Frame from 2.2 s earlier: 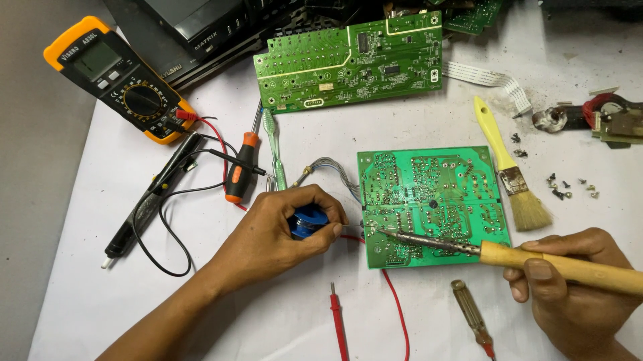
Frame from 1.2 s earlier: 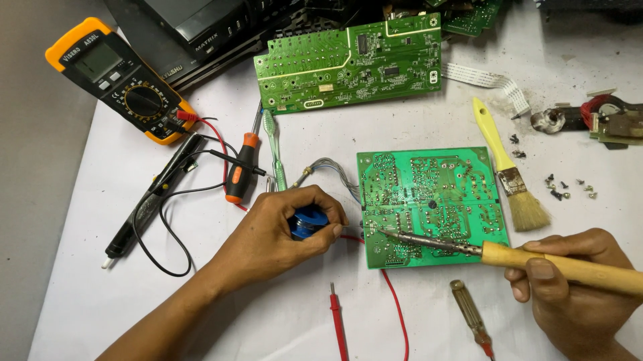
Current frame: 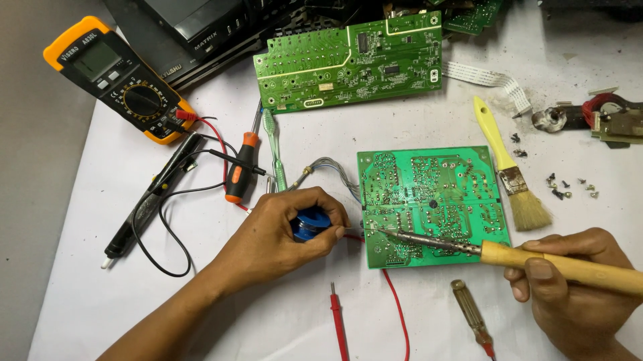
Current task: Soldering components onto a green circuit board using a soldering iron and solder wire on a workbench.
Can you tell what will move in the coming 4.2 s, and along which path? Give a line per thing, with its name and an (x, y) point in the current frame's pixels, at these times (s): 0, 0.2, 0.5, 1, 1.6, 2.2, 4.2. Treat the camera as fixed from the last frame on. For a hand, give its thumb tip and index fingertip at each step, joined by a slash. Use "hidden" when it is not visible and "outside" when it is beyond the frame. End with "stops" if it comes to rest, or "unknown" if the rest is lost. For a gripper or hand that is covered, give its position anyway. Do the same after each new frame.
soldering iron with wooden handle: (507, 257) (508, 257) (508, 257) (511, 258) (508, 256) (508, 256) (625, 205)
blue spool of solder wire: (311, 224) (308, 220) (308, 220) (307, 220) (307, 220) (308, 220) (297, 211)
left hand: (339, 232)/(338, 230) (337, 230)/(335, 228) (336, 228)/(335, 226) (336, 228)/(334, 226) (336, 229)/(334, 228) (336, 229)/(334, 227) (329, 220)/(327, 218)
right hand: (536, 255)/(540, 253) (535, 255)/(541, 253) (535, 254)/(541, 253) (538, 253)/(537, 252) (536, 253)/(541, 254) (536, 255)/(543, 253) outside/(624, 214)

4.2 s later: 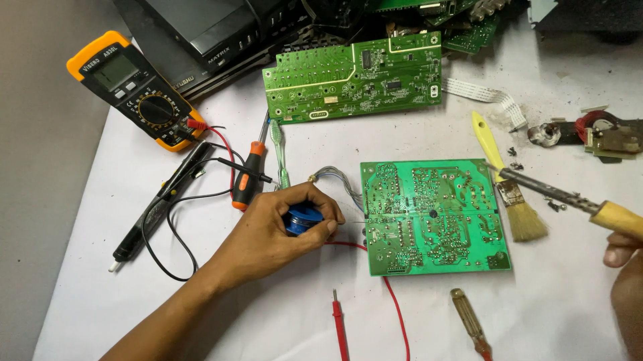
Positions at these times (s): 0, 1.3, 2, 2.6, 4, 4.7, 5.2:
soldering iron with wooden handle: (618, 219) (558, 230) (508, 238) (495, 245) stops
right hand: outside/(617, 228) (615, 239)/(584, 223) (554, 230)/(542, 231) (531, 237)/(526, 244) (524, 240)/(519, 247) (533, 239)/(530, 244) (525, 241)/(519, 246)

